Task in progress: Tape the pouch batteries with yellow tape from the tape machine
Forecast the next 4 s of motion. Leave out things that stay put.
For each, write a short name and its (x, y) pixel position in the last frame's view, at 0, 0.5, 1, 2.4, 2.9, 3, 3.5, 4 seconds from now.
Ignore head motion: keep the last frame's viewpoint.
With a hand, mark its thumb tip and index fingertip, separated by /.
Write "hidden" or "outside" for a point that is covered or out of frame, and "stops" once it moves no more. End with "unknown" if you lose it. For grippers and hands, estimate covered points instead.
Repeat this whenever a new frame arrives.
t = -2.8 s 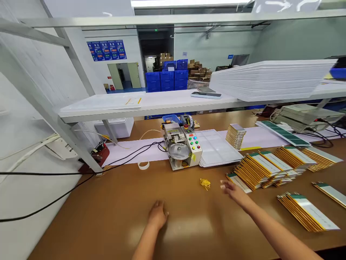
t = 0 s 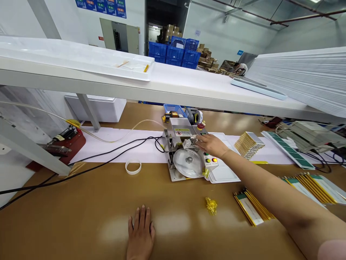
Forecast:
hinged metal tape machine cover: (181, 127) (181, 127) (181, 127) (187, 117) (187, 113) (188, 114) (186, 116) (180, 117)
left hand: (149, 225)/(149, 209) (149, 225)/(148, 210) (147, 211)/(148, 201) (180, 126)/(179, 122) (180, 118)/(178, 116) (180, 118)/(177, 116) (180, 123)/(179, 124) (176, 149)/(177, 147)
right hand: (197, 145)/(197, 144) (200, 146)/(198, 145) (212, 144)/(209, 140) unknown

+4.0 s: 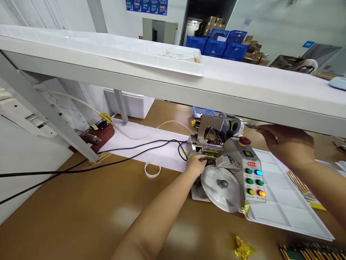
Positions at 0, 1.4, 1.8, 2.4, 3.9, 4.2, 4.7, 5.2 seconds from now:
hinged metal tape machine cover: (217, 122) (220, 120) (221, 121) (224, 122) (231, 118) (231, 118) (228, 118) (227, 121)
left hand: (206, 161)/(206, 157) (213, 163)/(213, 157) (214, 161)/(210, 155) (215, 160)/(211, 155) (224, 132)/(223, 118) (223, 132)/(224, 119) (223, 133)/(222, 119) (221, 138)/(223, 124)
right hand: (260, 131)/(259, 127) (262, 130)/(260, 128) (263, 130)/(259, 128) (260, 137)/(255, 134) (257, 174)/(254, 163) (254, 174)/(254, 164) (255, 175)/(258, 165) (254, 143)/(255, 134)

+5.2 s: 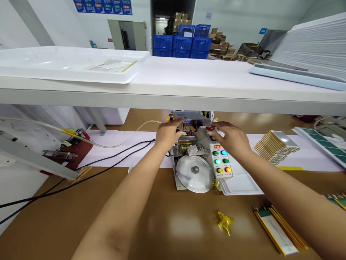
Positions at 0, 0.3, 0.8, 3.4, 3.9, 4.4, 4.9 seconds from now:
hinged metal tape machine cover: (190, 116) (187, 119) (186, 117) (195, 113) (199, 114) stops
left hand: (185, 133)/(185, 120) (184, 139)/(178, 129) (186, 154)/(186, 153) (185, 157)/(183, 157) (186, 159)/(182, 151) (181, 161)/(185, 152) (178, 150)/(184, 145)
right hand: (211, 132)/(211, 124) (212, 127)/(211, 124) (212, 122)/(210, 121) stops

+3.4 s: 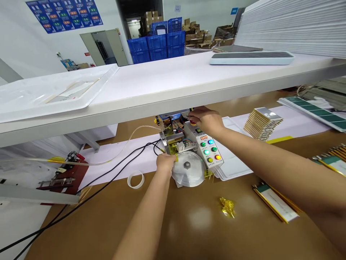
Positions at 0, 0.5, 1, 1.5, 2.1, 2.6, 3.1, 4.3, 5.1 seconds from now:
left hand: (175, 158)/(172, 158) (175, 159)/(171, 152) (172, 162)/(174, 152) (167, 153)/(172, 146) (172, 155)/(168, 153) (172, 166)/(170, 160) (172, 161)/(172, 162) (176, 158)/(179, 158) (179, 160)/(186, 161)

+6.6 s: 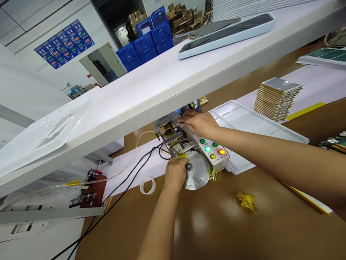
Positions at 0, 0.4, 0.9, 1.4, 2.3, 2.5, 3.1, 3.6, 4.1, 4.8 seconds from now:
hinged metal tape machine cover: (168, 119) (168, 120) (168, 127) (169, 131) stops
left hand: (184, 162)/(188, 163) (186, 162)/(190, 162) (190, 178)/(187, 166) (177, 191)/(176, 180) (173, 207)/(171, 199) (173, 215)/(172, 206) (178, 228)/(175, 215) (179, 226)/(175, 213) stops
right hand: (183, 124)/(179, 121) (183, 125)/(180, 122) (189, 135)/(186, 131) (199, 139)/(196, 134) (205, 145)/(199, 140) (195, 147)/(191, 143) (199, 143)/(195, 139) (225, 159)/(220, 146) (221, 159)/(218, 144) (216, 165)/(210, 149)

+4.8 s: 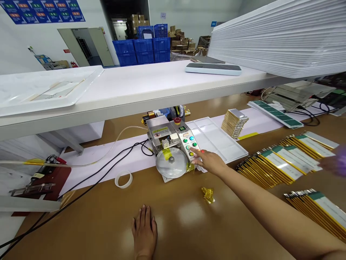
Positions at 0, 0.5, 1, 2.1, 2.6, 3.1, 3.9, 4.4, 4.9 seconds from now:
short piece of yellow tape: (191, 167) (191, 167) (191, 167) (191, 167) (191, 167) (191, 167) (194, 168) (263, 210) (246, 232)
right hand: (193, 161)/(190, 149) (195, 167)/(193, 156) (200, 164)/(199, 152) (208, 171)/(204, 159) (209, 164)/(202, 151) (205, 165)/(197, 154) (199, 168)/(202, 168) (270, 213)/(271, 215) (261, 243)/(255, 237)

